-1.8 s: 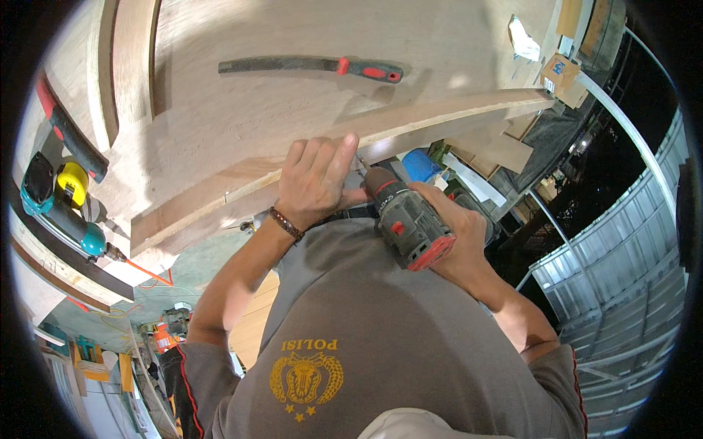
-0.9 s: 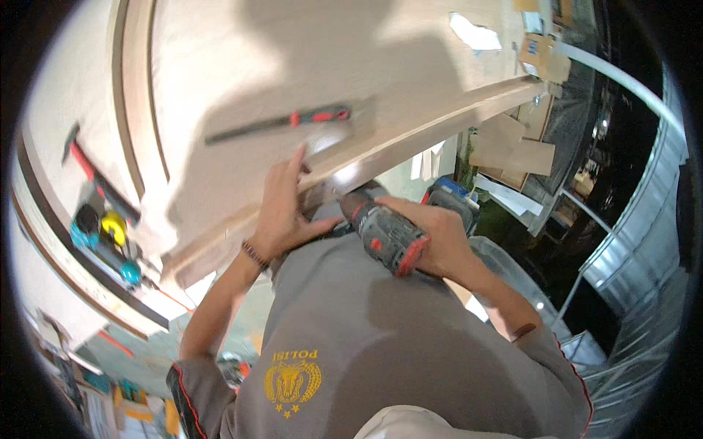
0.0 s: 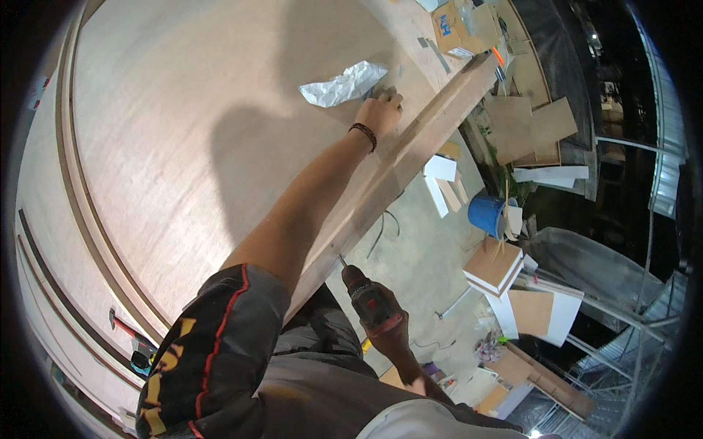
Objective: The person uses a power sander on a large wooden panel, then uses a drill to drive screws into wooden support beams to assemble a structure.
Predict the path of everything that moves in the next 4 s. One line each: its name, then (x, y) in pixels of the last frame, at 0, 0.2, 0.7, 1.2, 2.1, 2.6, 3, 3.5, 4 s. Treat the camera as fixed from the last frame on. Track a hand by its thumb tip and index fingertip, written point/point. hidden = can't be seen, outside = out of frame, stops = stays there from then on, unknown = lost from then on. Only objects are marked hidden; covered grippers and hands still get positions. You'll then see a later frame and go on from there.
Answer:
grey and red cordless drill: (373, 304) (377, 302) (377, 296) (382, 285) (225, 414) (224, 425) stops
left hand: (394, 114)/(396, 110) (387, 115)/(387, 113) (379, 134)/(375, 126) (325, 162)/(324, 164) (209, 383)/(212, 377) (207, 393)/(209, 388) (209, 392)/(209, 387) stops
right hand: (359, 318)/(373, 287) (363, 317)/(372, 290) (366, 312)/(376, 281) (370, 306)/(372, 289) (239, 419)/(205, 402) (236, 427)/(203, 409) stops

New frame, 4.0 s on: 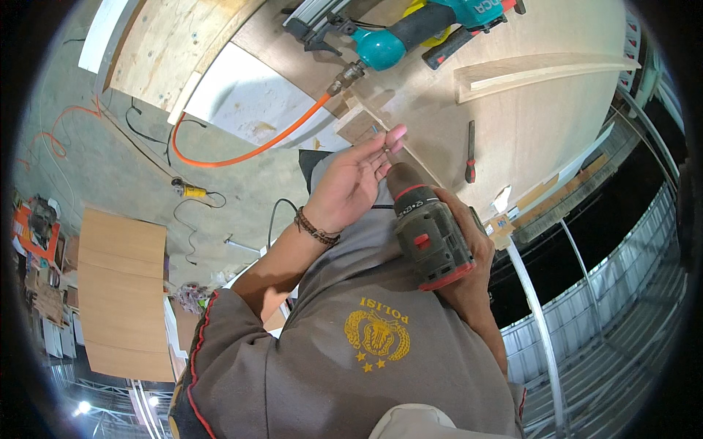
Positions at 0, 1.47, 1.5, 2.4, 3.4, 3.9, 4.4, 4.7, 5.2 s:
grey and red cordless drill: (431, 235) (421, 231) (421, 230) (411, 218) (504, 148) (487, 130) (489, 145) stops
long wooden beam: (428, 176) (428, 176) (428, 176) (428, 176) (428, 176) (428, 176) (428, 176) (450, 207) (453, 214)
left hand: (376, 135)/(394, 136) (364, 149)/(351, 110) (364, 149)/(351, 110) (362, 147)/(351, 111) (387, 153)/(375, 123) (405, 185)/(412, 163) (427, 205)/(430, 186) (435, 211)/(437, 194) (440, 215)/(444, 201)
right hand: (406, 246)/(434, 191) (405, 233)/(426, 186) (405, 232)/(426, 185) (404, 219)/(421, 171) (492, 154)/(520, 140) (478, 136)/(510, 119) (479, 171)/(498, 162) (447, 210)/(454, 201) (464, 224)/(466, 222)

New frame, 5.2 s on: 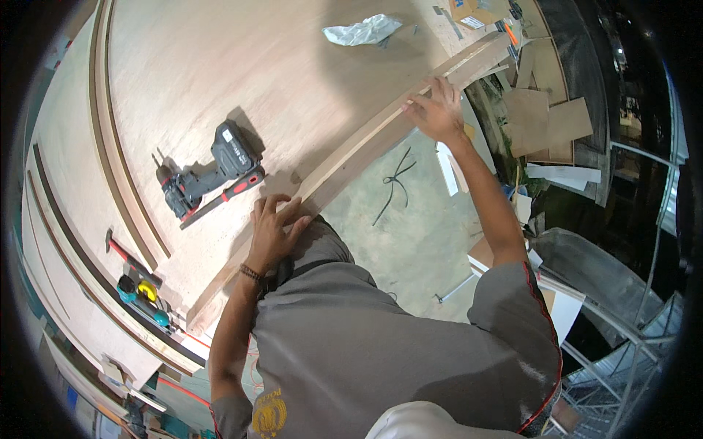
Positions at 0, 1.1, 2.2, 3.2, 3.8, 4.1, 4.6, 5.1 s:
long wooden beam: (346, 165) (364, 145) (327, 190) (194, 356) (153, 370) (159, 379) (139, 367) (104, 351)
left hand: (308, 221)/(300, 203) (247, 294)/(221, 259) (242, 284)/(227, 270) (212, 372)/(200, 388) (267, 390)/(256, 401) (260, 387)/(256, 398) (198, 377)/(201, 385) (158, 363)/(162, 373)
right hand: (406, 109)/(412, 98) (480, 42)/(491, 43) (476, 60)/(484, 65) (269, 87)/(248, 86) (97, 309)/(100, 301) (115, 341)/(114, 332) (158, 375)/(156, 368) (147, 245)/(162, 217)

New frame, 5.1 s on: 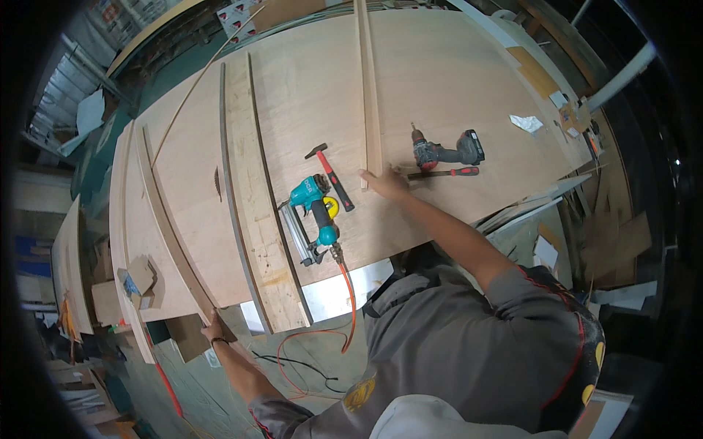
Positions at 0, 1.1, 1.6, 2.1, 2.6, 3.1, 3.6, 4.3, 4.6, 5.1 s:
long wooden beam: (170, 241) (396, 99) stops
long wooden beam: (369, 93) (396, 144) (410, 175) (466, 82) (523, 100) (487, 203) (489, 219) (495, 219) (511, 201) (511, 201)
left hand: (216, 307)/(205, 322) (419, 246)/(375, 224) (460, 301)/(423, 287) (510, 230)/(472, 214) (509, 217)/(493, 200) (518, 220)/(504, 184) (480, 228)/(471, 203) (483, 216)/(467, 196) (475, 197)/(463, 189) (469, 201)/(464, 194)
right hand: (369, 175)/(390, 169) (431, 185)/(422, 190) (416, 112)/(405, 125) outside (570, 153)/(562, 138) (570, 195)/(568, 180) (542, 198)/(540, 186) (534, 182)/(531, 171) (478, 159)/(473, 144) (460, 161)/(453, 147)

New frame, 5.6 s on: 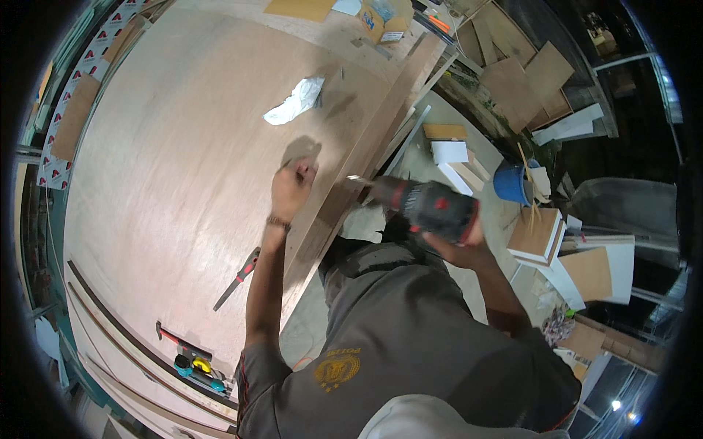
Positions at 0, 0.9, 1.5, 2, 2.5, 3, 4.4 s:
grey and red cordless drill: (431, 209) (520, 116) (519, 100) (496, 48) (486, 34) (459, 13) (446, 8)
small metal screw: hidden hidden (464, 91) (456, 54) (451, 44) (436, 38) (430, 38)
left hand: (314, 167)/(308, 164) (388, 78)/(388, 81) (455, 88)/(452, 87) (455, 53)/(440, 55) (449, 45)/(449, 42) (432, 40)/(433, 32) (427, 38)/(425, 31)
right hand: (423, 236)/(428, 212) (518, 129)/(516, 119) (518, 115)/(511, 97) (502, 62)/(486, 44) (491, 44)/(484, 38) (472, 24)/(456, 14) (464, 14)/(445, 8)

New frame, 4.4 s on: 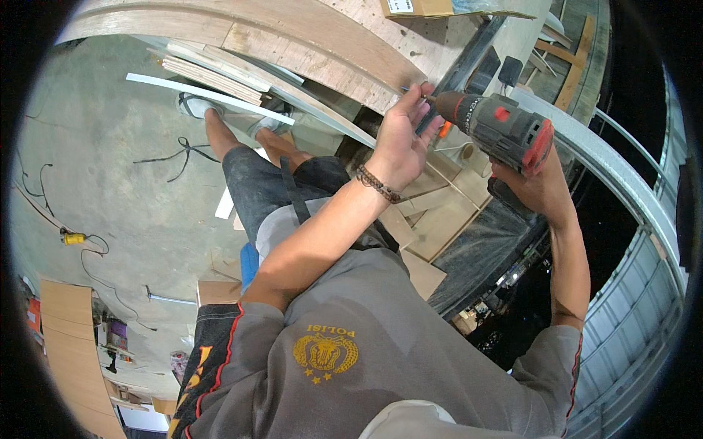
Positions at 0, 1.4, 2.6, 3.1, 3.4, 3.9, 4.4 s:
grey and red cordless drill: (501, 130) (491, 126) (477, 129) (470, 119) (466, 123) (446, 228) (298, 261)
left hand: (412, 86)/(430, 86) (380, 23)/(353, 30) (378, 21)/(358, 25) (378, 24)/(356, 27) (379, 21)/(359, 14) unknown
right hand: (492, 168)/(502, 126) (491, 162)/(493, 105) (470, 155)/(478, 106) (466, 142)/(471, 99) (466, 143)/(466, 98) (432, 249)/(454, 202) (273, 291)/(308, 245)

